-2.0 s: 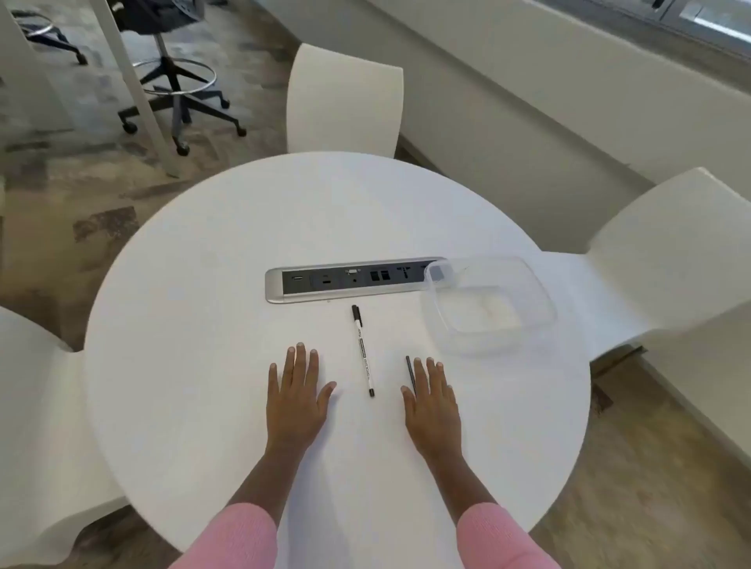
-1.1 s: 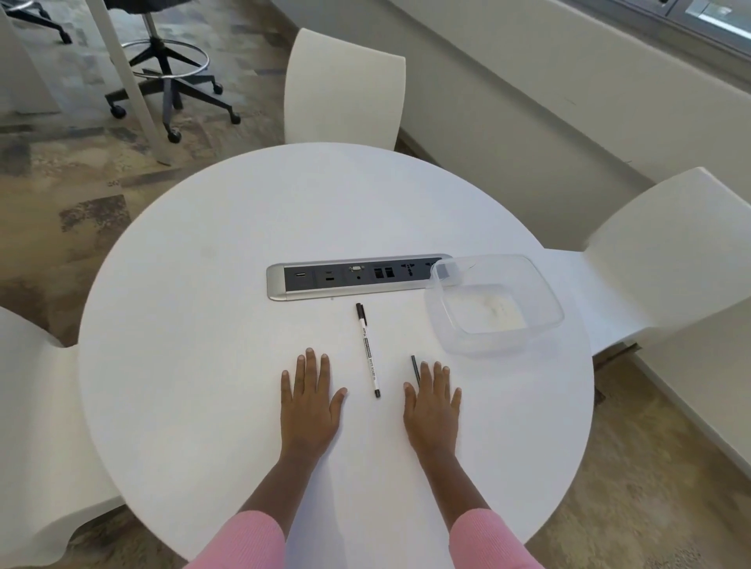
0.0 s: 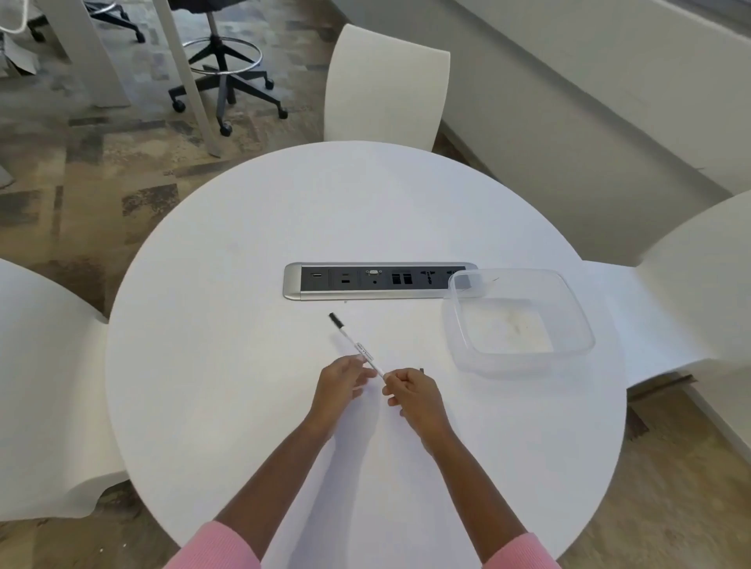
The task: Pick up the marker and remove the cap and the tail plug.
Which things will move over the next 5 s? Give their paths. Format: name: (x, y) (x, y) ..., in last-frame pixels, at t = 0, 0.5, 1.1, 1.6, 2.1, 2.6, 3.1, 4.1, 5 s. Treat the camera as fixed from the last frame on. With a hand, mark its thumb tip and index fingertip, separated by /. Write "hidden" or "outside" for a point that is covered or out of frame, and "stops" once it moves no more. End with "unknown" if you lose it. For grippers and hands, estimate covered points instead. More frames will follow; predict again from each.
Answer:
white marker with black cap: (358, 348) (357, 367) (364, 374) (370, 376) (375, 354) (358, 350) (367, 341) (381, 327) (363, 322)
left hand: (359, 359)/(371, 361) (362, 358)/(370, 354) (386, 373)/(393, 370) (388, 376)/(394, 375) (394, 362)/(405, 350) (381, 359)/(387, 353) (382, 347)/(385, 342) (392, 344)/(402, 334) (391, 324)/(387, 319)
right hand: (387, 375)/(385, 383) (419, 378)/(398, 402) (422, 378)/(429, 407) (425, 371)/(435, 410) (418, 397)/(418, 420) (416, 381)/(407, 388) (404, 381)/(397, 408) (393, 391)/(395, 415) (422, 355)/(409, 366)

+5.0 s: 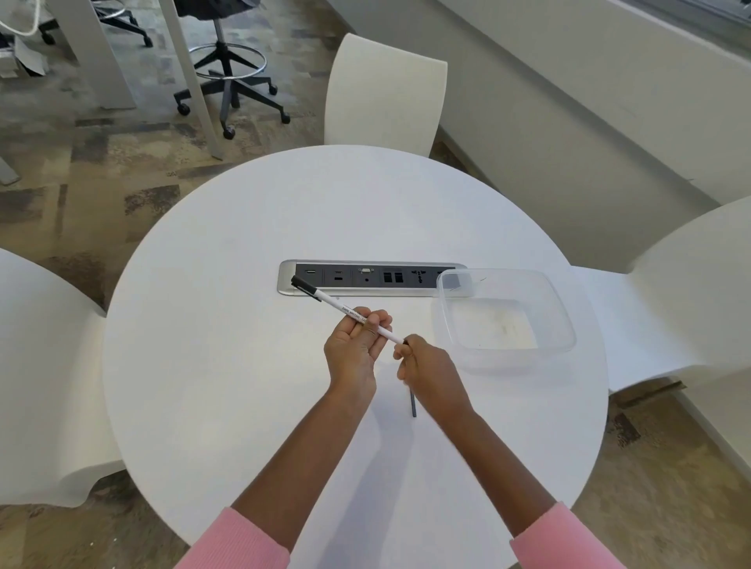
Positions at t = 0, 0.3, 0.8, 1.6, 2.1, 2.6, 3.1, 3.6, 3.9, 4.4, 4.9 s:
white marker with black cap: (351, 313) (350, 318) (347, 331) (348, 334) (352, 342) (350, 339) (345, 342) (340, 348) (343, 347) stops
short black tail plug: hidden (408, 348) (407, 351) (406, 355) (410, 356) (408, 359) (402, 364) hidden hidden hidden hidden
left hand: (377, 316)/(373, 310) (375, 319)/(372, 313) (375, 327)/(372, 323) (373, 331)/(371, 329) (375, 337)/(375, 336) (375, 336)/(372, 335) (369, 341)/(369, 340) (367, 348)/(366, 346) (367, 344)/(368, 344) stops
right hand: (407, 347)/(394, 357) (415, 321)/(404, 363) (405, 335)/(402, 362) (407, 337)/(405, 372) (409, 358)/(412, 367) (416, 342)/(394, 377) (402, 371)/(399, 362) (394, 370)/(390, 377) (396, 380)/(403, 379) (398, 365)/(387, 383) (401, 373)/(393, 376)

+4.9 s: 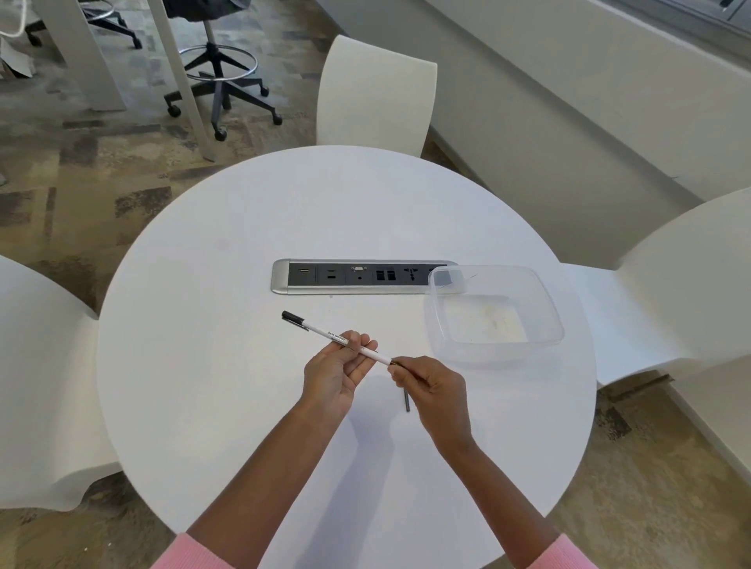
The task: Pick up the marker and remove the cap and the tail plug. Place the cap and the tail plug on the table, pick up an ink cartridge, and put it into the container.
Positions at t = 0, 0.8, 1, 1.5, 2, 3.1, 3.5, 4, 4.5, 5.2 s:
white marker with black cap: (338, 340) (345, 338) (347, 339) (280, 314) (314, 347) (314, 358) (324, 356) (371, 362) (394, 378) (365, 375)
short black tail plug: hidden hidden hidden (439, 366) (407, 380) (389, 380) (385, 379) (378, 377) stops
left hand: (361, 336)/(362, 336) (366, 336)/(368, 336) (368, 338)/(371, 338) (304, 314)/(304, 315) (335, 342)/(337, 344) (335, 355)/(337, 355) (344, 355)/(348, 355) (336, 354)/(342, 348) (329, 385)/(325, 356) (308, 352)/(358, 351)
right hand: (394, 367)/(385, 370) (393, 363)/(391, 387) (396, 368)/(396, 391) (447, 378)/(448, 388) (417, 389)/(413, 399) (388, 386)/(396, 372) (358, 366)/(354, 389) (348, 387)/(347, 391) (367, 381)/(362, 385) (340, 384)/(339, 378)

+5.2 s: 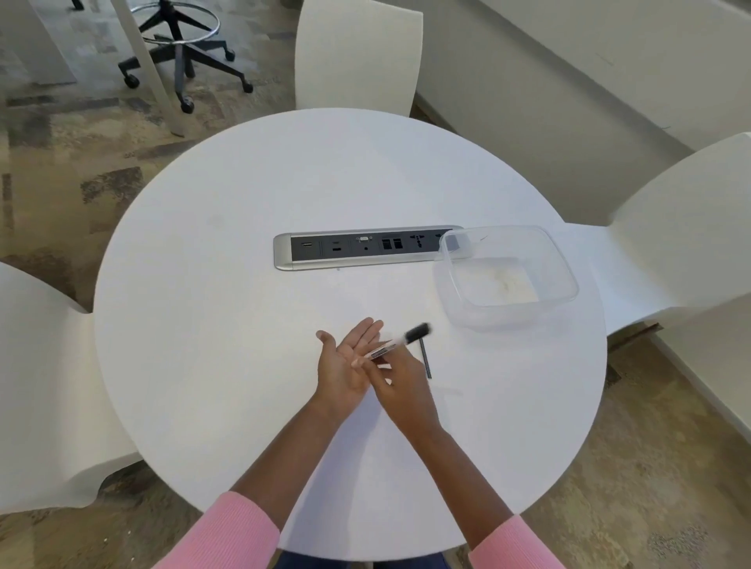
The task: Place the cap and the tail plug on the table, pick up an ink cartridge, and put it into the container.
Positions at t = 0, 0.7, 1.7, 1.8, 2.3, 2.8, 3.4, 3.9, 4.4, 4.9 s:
white marker with black cap: (390, 346) (414, 352) (415, 339) (418, 338) (420, 342) (407, 339) (450, 303) (416, 309) (385, 331) (382, 326)
thin dark blue ink cartridge: hidden hidden hidden hidden hidden hidden (394, 346) (381, 376) stops
left hand: (325, 327)/(375, 323) (328, 328)/(378, 327) (340, 370)/(334, 339) (341, 365)/(335, 337) stops
right hand: (365, 357)/(362, 351) (388, 350)/(390, 347) (400, 349)/(393, 349) (404, 346)/(398, 346) (403, 348)/(398, 349) (397, 347)/(395, 350) (424, 315)/(419, 327) (407, 332)/(409, 342) (394, 348)/(398, 348) (383, 344)/(393, 343)

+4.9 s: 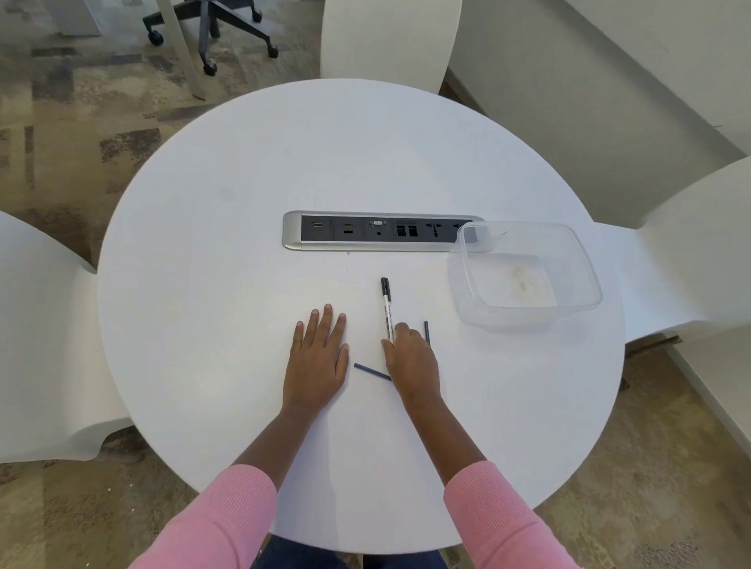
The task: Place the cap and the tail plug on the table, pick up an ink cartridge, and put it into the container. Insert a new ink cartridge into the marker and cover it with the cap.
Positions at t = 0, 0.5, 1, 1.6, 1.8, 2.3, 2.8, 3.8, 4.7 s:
white marker with black cap: (388, 317) (394, 324) (394, 324) (394, 324) (394, 324) (394, 324) (394, 324) (394, 324) (381, 299)
thin dark gray ink cartridge: (427, 336) (427, 336) (427, 336) (427, 336) (427, 336) (427, 336) (427, 336) (438, 344) (463, 311)
thin dark blue ink cartridge: (378, 373) (368, 370) (400, 362) (523, 270) (508, 282) (513, 295) stops
left hand: (340, 349)/(337, 320) (340, 348)/(337, 318) (341, 347)/(337, 326) (372, 325)/(358, 312) (380, 323)/(362, 312) (364, 330)/(356, 307) (364, 331)/(354, 304) (382, 317)/(369, 308) (380, 293)/(386, 304)
right hand: (387, 336)/(398, 335) (370, 382)/(380, 382) (395, 368)/(403, 369) (521, 266)/(523, 270) (512, 275)/(512, 278) (505, 275)/(503, 276) (458, 305)/(453, 308) (447, 350)/(446, 351) (448, 317)/(451, 309)

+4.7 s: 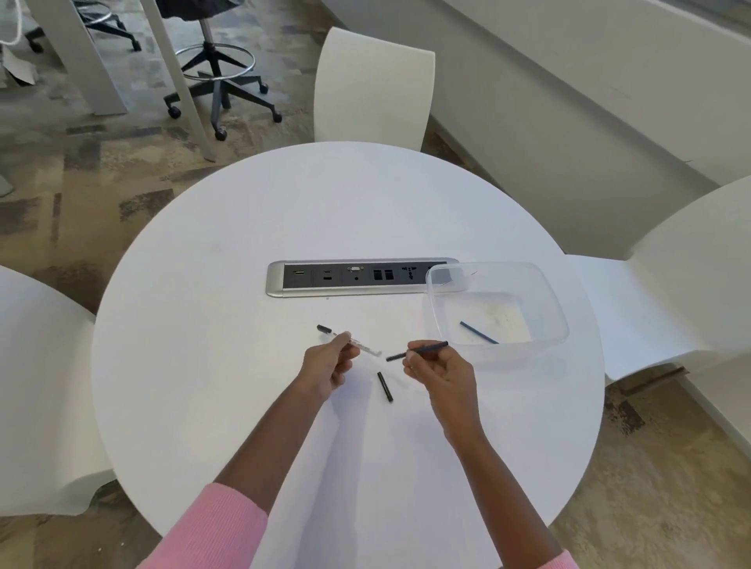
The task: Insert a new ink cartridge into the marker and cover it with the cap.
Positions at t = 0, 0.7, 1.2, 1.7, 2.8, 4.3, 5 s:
white marker with black cap: (350, 341) (356, 344) (354, 347) (345, 346) (336, 356) (343, 353) (342, 348)
short black tail plug: (385, 387) (385, 387) (385, 387) (385, 387) (394, 353) (400, 370) (391, 376)
thin dark gray ink cartridge: (418, 351) (419, 345) (398, 345) hidden hidden hidden hidden
left hand: (351, 336)/(354, 347) (359, 339)/(362, 349) (357, 343)/(361, 354) (349, 342)/(352, 352) (339, 350)/(343, 360) (347, 345)/(354, 354) (349, 345)/(352, 347)
right hand: (408, 357)/(407, 350) (410, 346)/(413, 341) (392, 355)/(391, 335) (397, 369)/(387, 354) (409, 357)/(407, 353) (398, 370)/(395, 368) (396, 373)/(392, 375)

